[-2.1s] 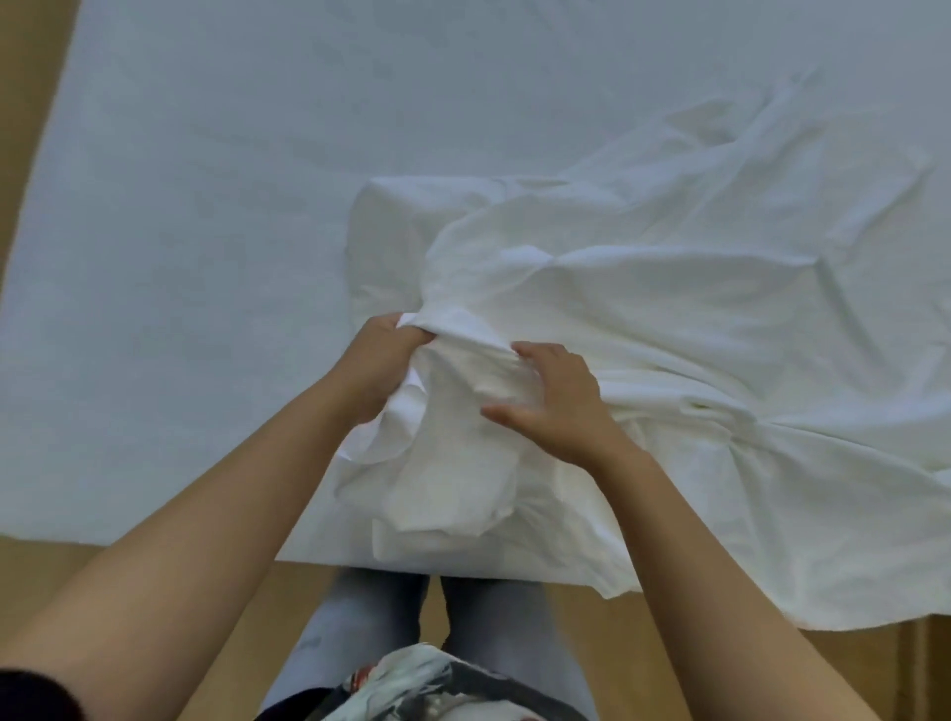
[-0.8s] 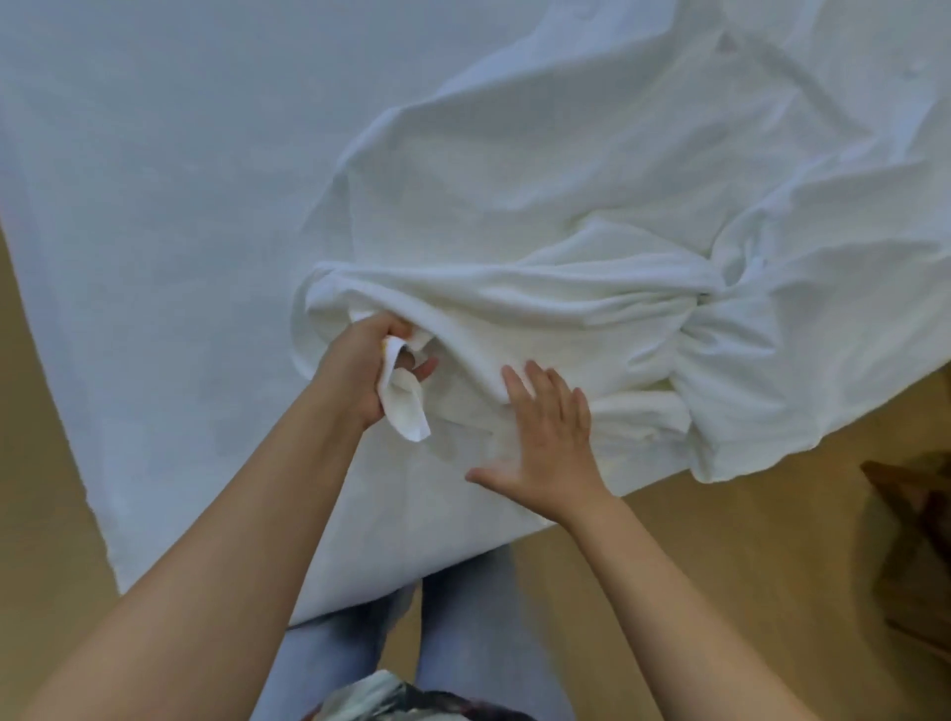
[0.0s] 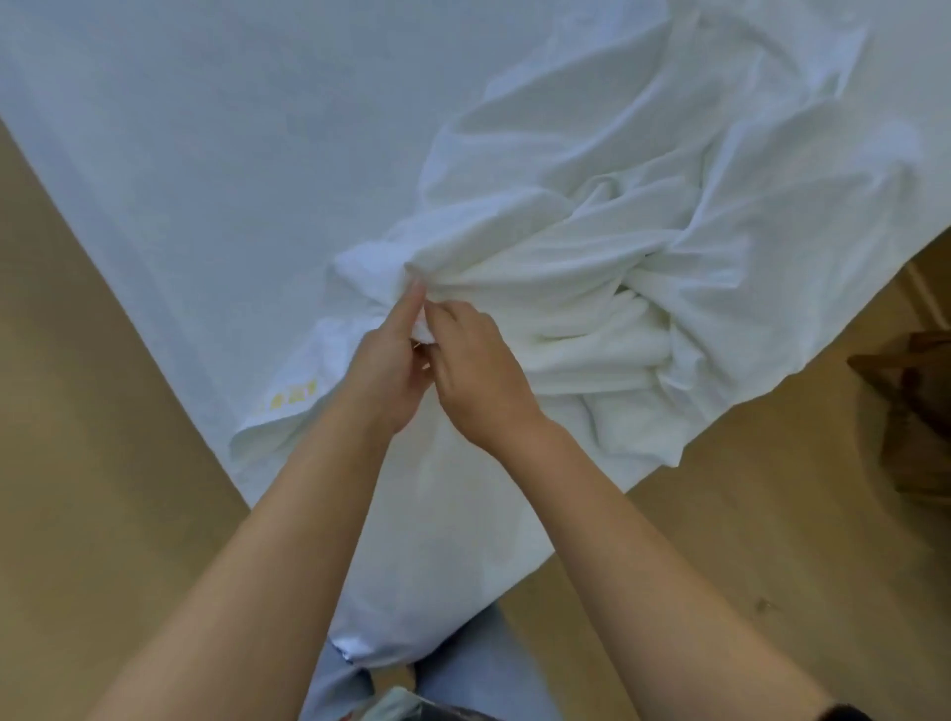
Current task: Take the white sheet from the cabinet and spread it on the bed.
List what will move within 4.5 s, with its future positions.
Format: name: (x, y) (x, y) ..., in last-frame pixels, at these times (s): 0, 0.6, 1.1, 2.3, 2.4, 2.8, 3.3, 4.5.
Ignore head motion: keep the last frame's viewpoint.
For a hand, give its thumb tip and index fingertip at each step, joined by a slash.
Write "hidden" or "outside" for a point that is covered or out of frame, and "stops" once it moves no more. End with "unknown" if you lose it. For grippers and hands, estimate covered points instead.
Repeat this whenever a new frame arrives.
white sheet: (624, 253) (606, 186) (560, 154) (539, 190) (537, 189) (535, 211) (528, 222) (536, 209)
left hand: (420, 283)/(455, 296) (408, 88)/(469, 147) (367, 59)/(379, 57) (328, 159)/(350, 136) (325, 139)/(347, 133) (334, 234)/(351, 209) (368, 266)/(388, 270) (432, 281)/(413, 334)
right hand: (431, 341)/(421, 310) (461, 235)/(475, 261) (512, 274)/(519, 272) (456, 325)/(461, 336) (466, 316)/(467, 335) (446, 360)/(460, 327) (398, 352)/(397, 340) (356, 308)/(379, 289)

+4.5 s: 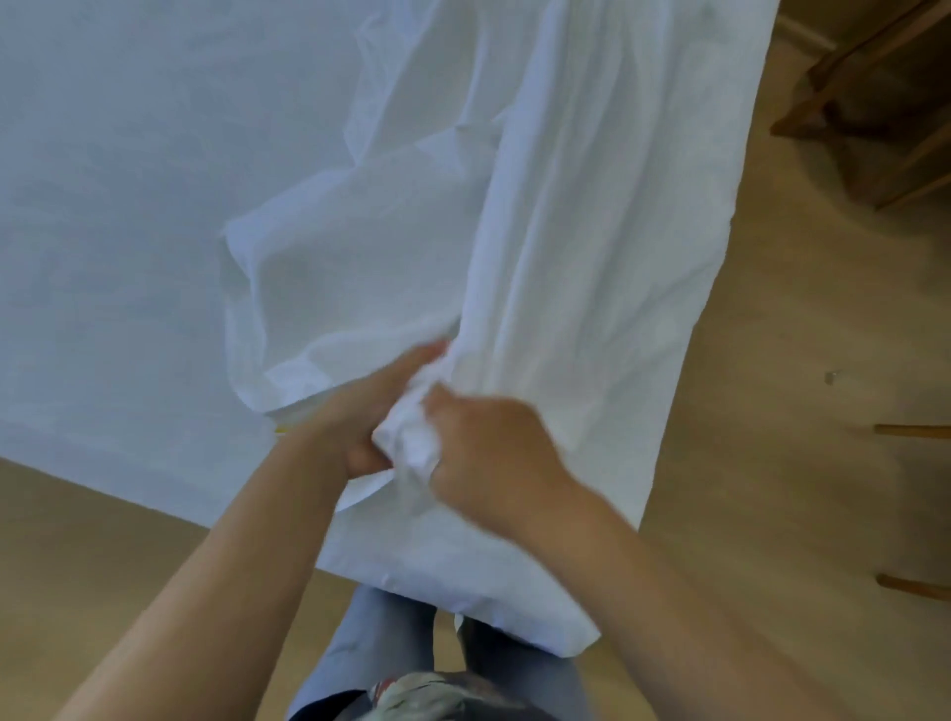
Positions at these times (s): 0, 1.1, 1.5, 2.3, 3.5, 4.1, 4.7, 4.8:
white sheet: (498, 245) (458, 248) (469, 255) (545, 292) outside outside outside outside
left hand: (457, 354)/(475, 404) (303, 364)/(231, 385) (426, 408)/(443, 366) (481, 356)/(478, 363) outside outside outside outside
right hand: (418, 414)/(420, 385) (549, 364)/(558, 382) (400, 335)/(454, 293) (668, 401)/(667, 393) outside outside outside outside

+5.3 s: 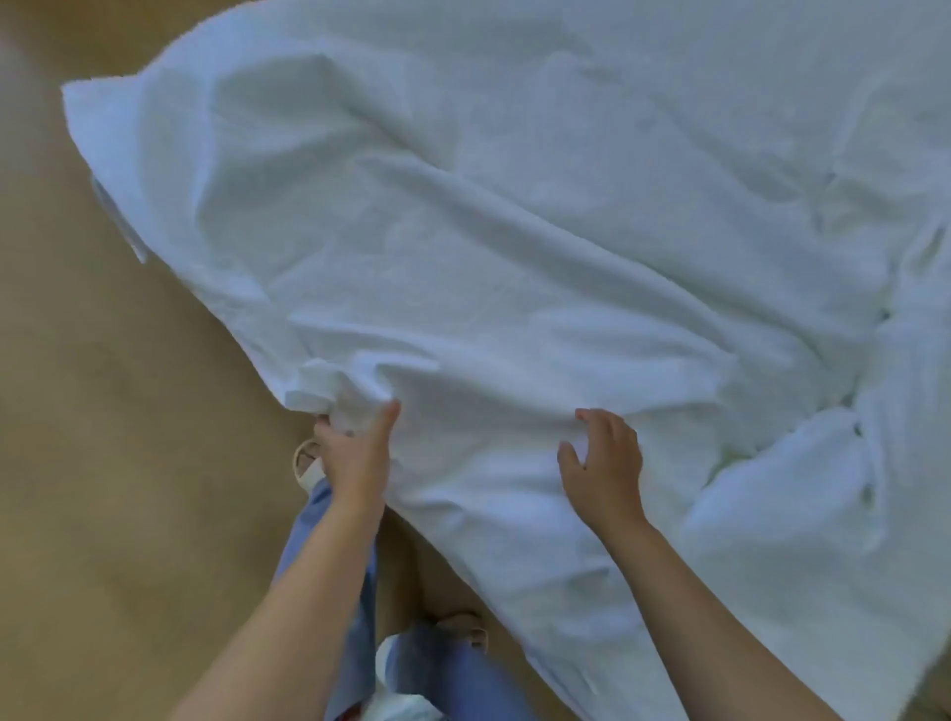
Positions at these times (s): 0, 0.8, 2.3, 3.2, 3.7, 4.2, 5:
white sheet: (594, 312) (728, 458) outside outside outside outside outside
left hand: (397, 402)/(353, 413) (753, 646)/(756, 546) outside outside outside outside outside
right hand: (564, 449)/(572, 425) (779, 594)/(735, 597) outside outside outside outside outside

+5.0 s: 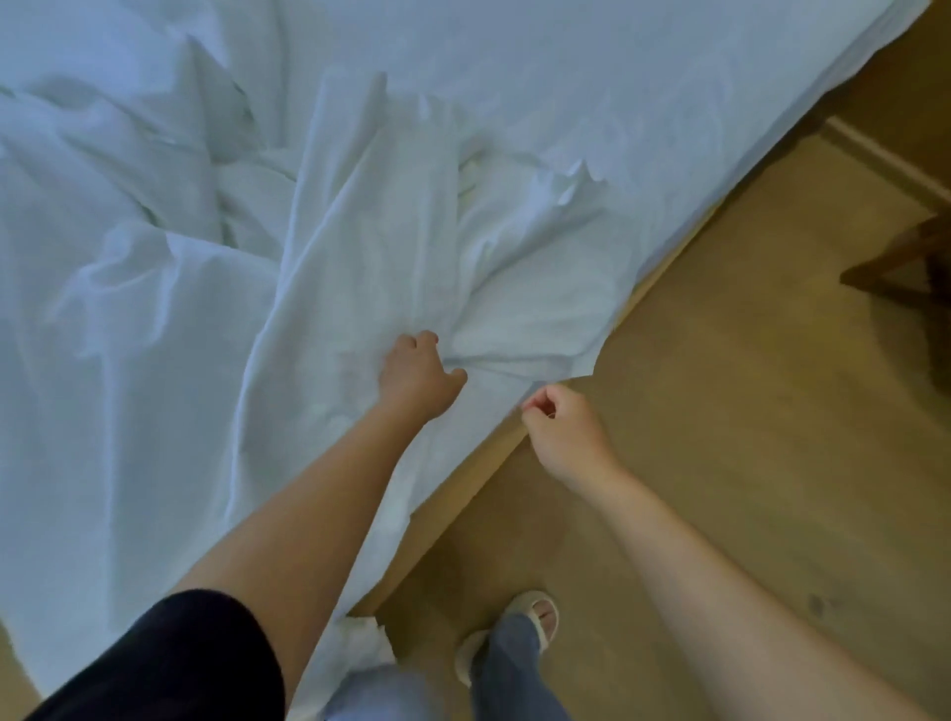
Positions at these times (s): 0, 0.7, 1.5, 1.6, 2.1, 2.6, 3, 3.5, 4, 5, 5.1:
white sheet: (253, 312) (323, 222) (311, 257) (317, 248) (316, 260) (278, 314) (216, 295) (219, 333) (194, 263) (259, 196) (258, 183)
left hand: (459, 364)/(428, 334) (467, 185)/(421, 145) (430, 334)/(443, 352) (444, 326)/(425, 340) (401, 227)/(415, 245) (269, 408)/(286, 423) (284, 252)/(226, 275) (168, 424)/(183, 422) (206, 348)/(216, 348) (351, 120)/(363, 185) (345, 150)/(367, 177)
right hand: (530, 406)/(521, 415) (554, 204)/(585, 164) (479, 198)/(459, 170) (471, 209)/(452, 187) (491, 212)/(457, 198) (373, 208)/(374, 193) (328, 338)/(324, 353) (341, 288)/(358, 280) (337, 90)/(342, 94) (431, 55)/(469, 41) (439, 70)/(479, 64)

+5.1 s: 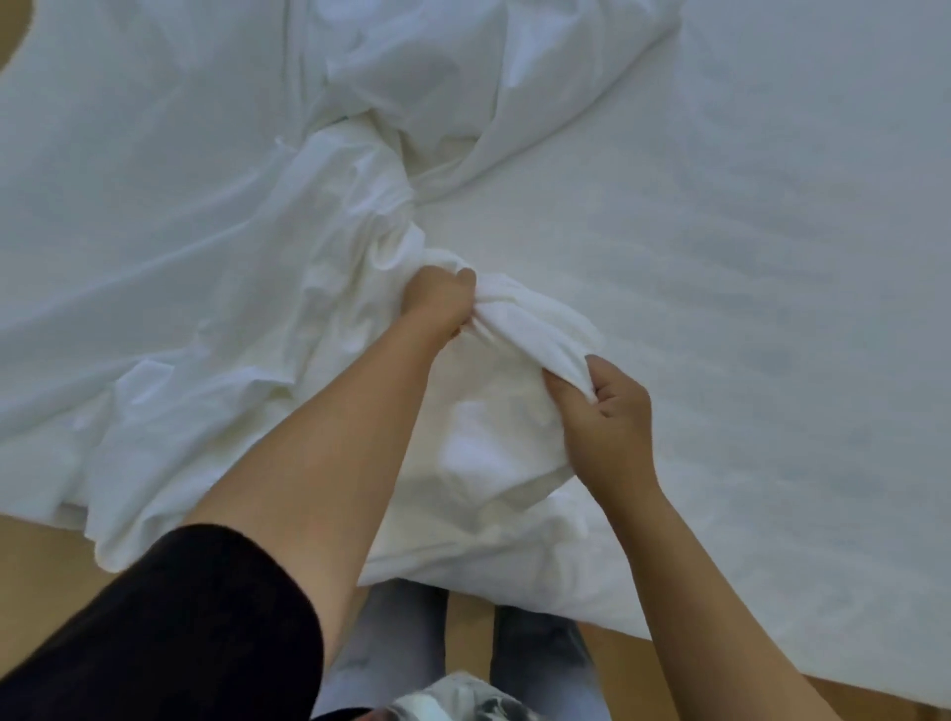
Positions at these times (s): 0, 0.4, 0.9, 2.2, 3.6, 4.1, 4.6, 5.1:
white sheet: (312, 253) (289, 252) (280, 244) (757, 346) outside outside outside outside
left hand: (469, 269)/(463, 302) (503, 428)/(484, 436) (494, 231)/(487, 275) outside outside outside outside outside
right hand: (552, 369)/(587, 410) (442, 316)/(465, 306) (544, 358)/(553, 374) outside unknown

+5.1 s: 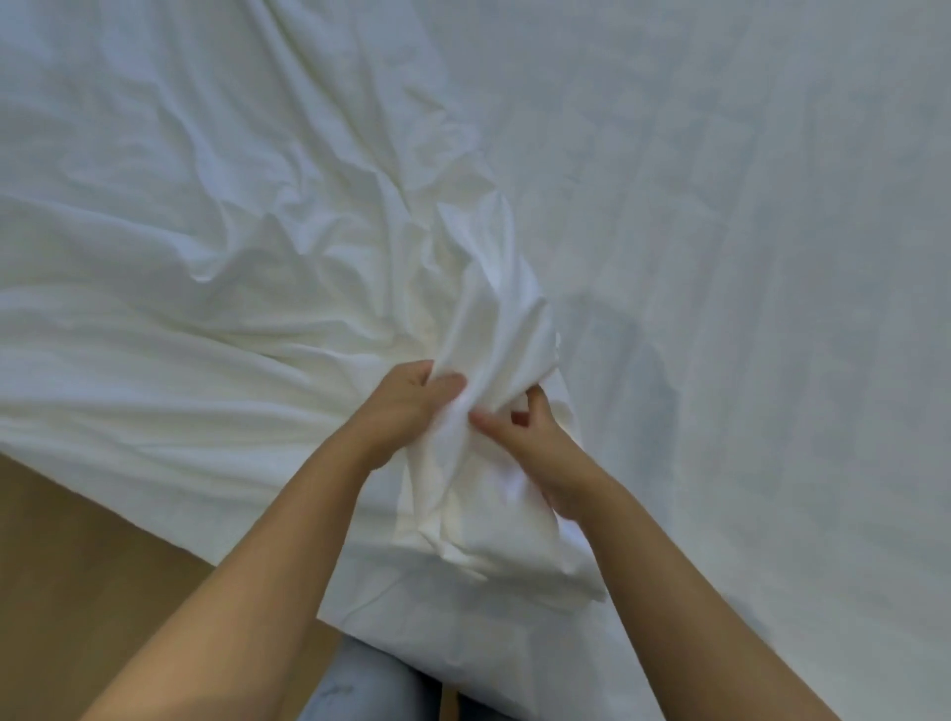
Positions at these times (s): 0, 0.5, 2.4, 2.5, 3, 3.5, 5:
white sheet: (282, 297) (284, 262) (91, 335) (93, 332) (72, 317) (133, 335) (813, 117)
left hand: (466, 373)/(474, 386) (500, 321)/(488, 332) outside/(1, 428) (28, 385)/(4, 401) (143, 297)/(124, 291) (139, 350)/(119, 366) (942, 147)/(905, 121)
right hand: (464, 410)/(500, 377) (636, 239)/(627, 245) (175, 321)/(197, 288) (180, 303)/(204, 261) (166, 321)/(172, 336) (247, 292)/(301, 245) outside

